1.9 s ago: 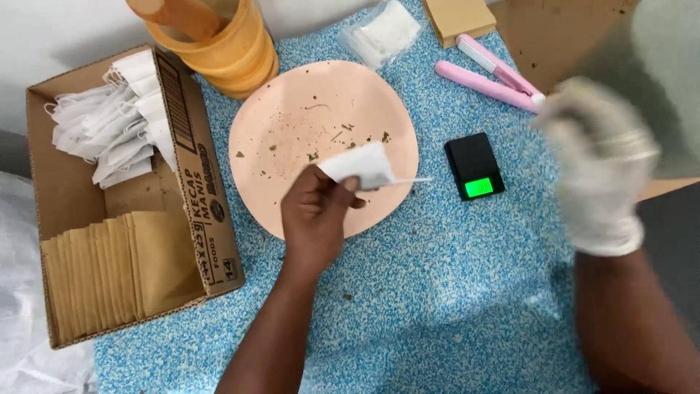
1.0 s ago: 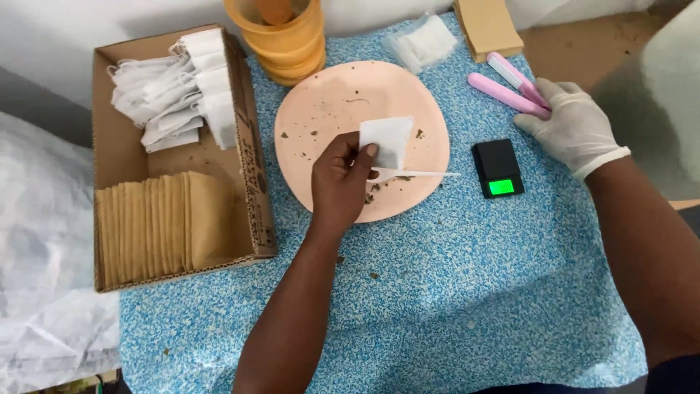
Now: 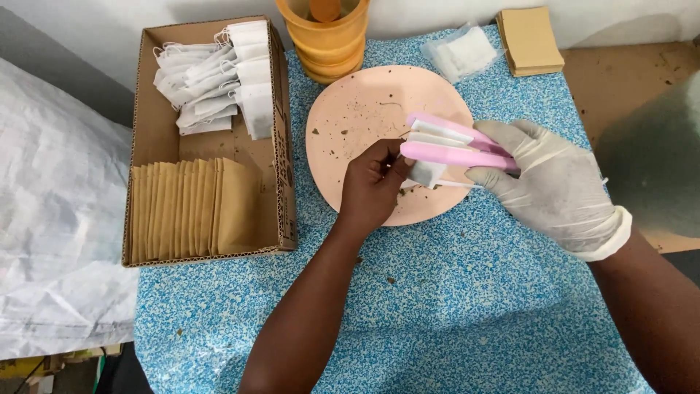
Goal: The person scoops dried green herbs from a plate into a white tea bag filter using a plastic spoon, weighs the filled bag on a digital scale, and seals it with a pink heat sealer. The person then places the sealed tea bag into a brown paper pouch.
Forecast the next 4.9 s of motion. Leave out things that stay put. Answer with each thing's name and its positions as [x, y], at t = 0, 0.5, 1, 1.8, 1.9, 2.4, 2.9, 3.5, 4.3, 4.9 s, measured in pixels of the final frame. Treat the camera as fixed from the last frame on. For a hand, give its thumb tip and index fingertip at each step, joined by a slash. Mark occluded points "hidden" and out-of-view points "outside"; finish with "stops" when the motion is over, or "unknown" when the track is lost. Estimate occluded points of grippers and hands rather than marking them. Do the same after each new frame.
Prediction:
white filled tea bag: [427, 171] [428, 170] [428, 170] [421, 164] hidden hidden hidden hidden [434, 181] [436, 184]
pink heat sealer: [459, 146] [458, 147] [457, 147] [453, 154] [447, 156] [463, 163] stops
left hand: [409, 157]/[414, 148] [412, 157]/[416, 155] [412, 158]/[416, 152] [398, 154]/[402, 140] [388, 158]/[399, 137] [379, 148]/[388, 132] [389, 154]/[402, 140] [390, 170]/[412, 148] [426, 178]/[432, 161] [428, 177]/[432, 160]
right hand: [467, 172]/[477, 125] [468, 168]/[475, 130] [469, 167]/[477, 130] [459, 167]/[476, 136] [454, 169]/[470, 142] [465, 177]/[484, 152] stops

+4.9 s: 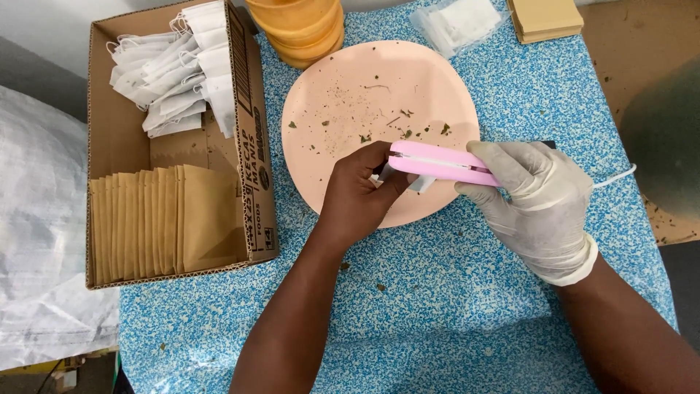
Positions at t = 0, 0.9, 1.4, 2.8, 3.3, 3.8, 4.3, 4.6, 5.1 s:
white filled tea bag: [420, 183] [420, 182] [419, 183] [419, 184] [419, 184] [413, 176] [404, 161] [402, 160] [362, 135]
pink heat sealer: [444, 163] [444, 164] [443, 165] [443, 166] [442, 166] [456, 157] [566, 89] [558, 95] [555, 93]
left hand: [411, 175]/[415, 155] [415, 174]/[417, 154] [414, 174]/[416, 155] [413, 175]/[417, 156] [412, 176]/[415, 156] [410, 176]/[415, 165] [404, 163]/[396, 168] [402, 162]/[399, 162] [364, 138]/[358, 131]
right hand: [453, 176]/[473, 146] [454, 177]/[473, 147] [452, 179]/[471, 146] [450, 179]/[470, 146] [450, 180]/[470, 147] [458, 181]/[481, 128] [564, 114]/[588, 98] [559, 115]/[586, 91] [570, 106]/[602, 78]

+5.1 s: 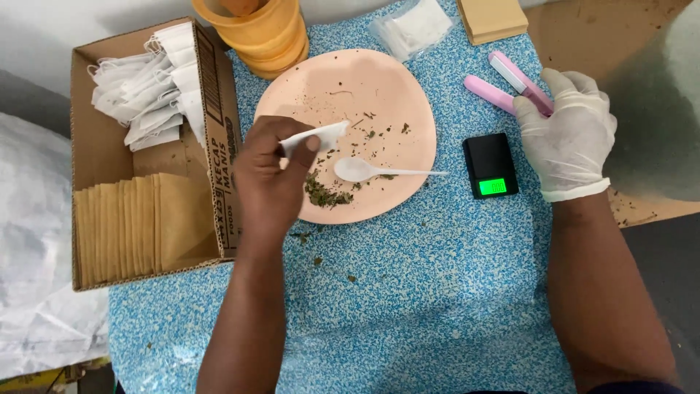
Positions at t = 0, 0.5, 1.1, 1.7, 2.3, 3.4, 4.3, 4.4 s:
white filled tea bag: [317, 137] [321, 230] [317, 220] [320, 226] stops
pink heat sealer: [511, 90] [511, 89] [487, 100] stops
brown paper pouch: [492, 15] [492, 15] [492, 15] [492, 15] [488, 3] [419, 62] [311, 93] [312, 91]
left hand: [316, 139]/[310, 133] [317, 234]/[310, 218] [313, 225]/[295, 205] [305, 229]/[278, 203] [304, 229]/[279, 202] [306, 238]/[292, 218] [320, 147]/[312, 123] [323, 150]/[313, 127]
right hand: [517, 100]/[544, 74] [521, 98]/[543, 74] [624, 67]/[630, 28] [505, 24]/[503, 4] [496, 30]/[493, 18] [474, 73]/[478, 89] [320, 143]/[320, 132] [322, 150]/[322, 135]

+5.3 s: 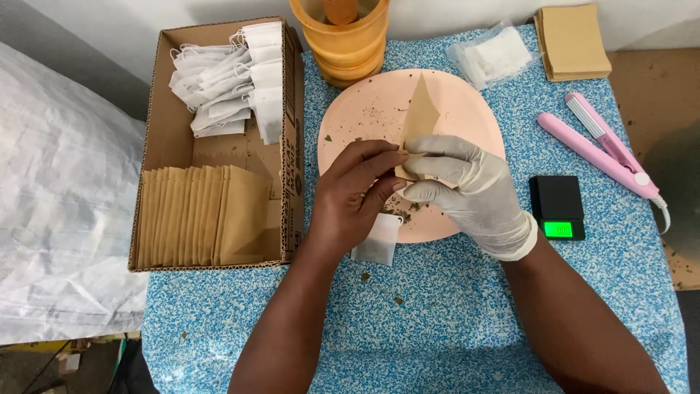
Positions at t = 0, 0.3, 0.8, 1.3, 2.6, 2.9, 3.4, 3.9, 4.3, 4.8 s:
brown paper pouch: [419, 118] [419, 118] [412, 139] [404, 168] [404, 166] [405, 168] [403, 169] [402, 168] [400, 165] [402, 171]
left hand: [403, 176]/[403, 150] [403, 174]/[406, 151] [396, 176]/[407, 164] [397, 170]/[404, 150] [385, 174]/[389, 160] [393, 175]/[396, 159] [396, 174]/[397, 159] [375, 169]/[393, 154] [360, 163]/[382, 146] [354, 170]/[385, 152]
right hand: [397, 192]/[408, 155] [398, 190]/[407, 156] [417, 164]/[410, 160] [428, 186]/[420, 180] [413, 175]/[418, 170] [408, 177]/[418, 166] [402, 180]/[413, 172] [415, 169]/[420, 167] [413, 175]/[425, 179] [410, 182]/[419, 183]

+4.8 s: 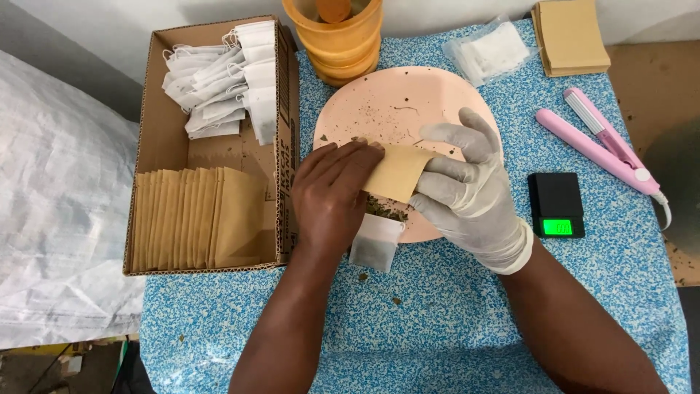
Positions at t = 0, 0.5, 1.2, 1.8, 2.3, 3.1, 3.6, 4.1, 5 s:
white filled tea bag: [376, 242] [376, 242] [376, 242] [376, 242] [376, 242] [376, 242] [376, 242] [373, 244] [405, 230]
brown paper pouch: [396, 171] [396, 169] [398, 166] [398, 193] [363, 254] [327, 310] [331, 321] [331, 321] [353, 278]
left hand: [349, 170]/[379, 151] [332, 175]/[365, 143] [335, 177]/[364, 132] [372, 223]/[392, 146] [343, 283]/[376, 211] [334, 331]/[331, 270] [336, 340]/[333, 281] [338, 342]/[336, 284] [365, 296]/[336, 243]
right hand: [404, 181]/[413, 182] [412, 176]/[406, 184] [413, 178]/[409, 198] [422, 191]/[410, 204] [395, 238]/[402, 219] [416, 233]/[405, 207] [393, 245]/[360, 218] [390, 243]/[363, 212] [438, 239]/[436, 221]

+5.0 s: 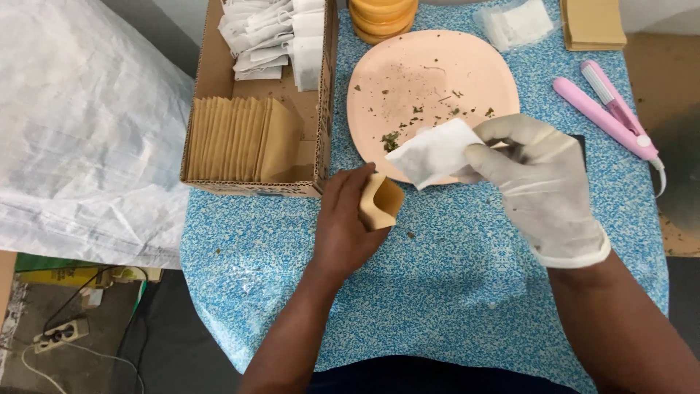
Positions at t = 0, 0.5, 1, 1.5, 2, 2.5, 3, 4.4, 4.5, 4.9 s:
white filled tea bag: [434, 153] [439, 164] [438, 161] [430, 165] [427, 169] [427, 167] [426, 166] [432, 174] stops
brown paper pouch: [381, 201] [391, 187] [397, 185] [399, 184] [402, 182] [405, 183] [406, 183] [411, 186] stops
left hand: [389, 221]/[370, 167] [396, 198]/[373, 151] [404, 198]/[376, 149] [405, 197]/[378, 147] [405, 190]/[381, 144] [407, 190]/[385, 145] [406, 190]/[386, 144] [405, 195]/[394, 149] stops
right hand: [464, 153]/[463, 139] [467, 163]/[470, 151] [463, 160]/[463, 152] [449, 169]/[448, 160] [440, 179]/[444, 170] [439, 173]/[443, 159] [436, 180]/[442, 158] [434, 180]/[439, 157] [429, 181]/[437, 159] [423, 183]/[433, 165]

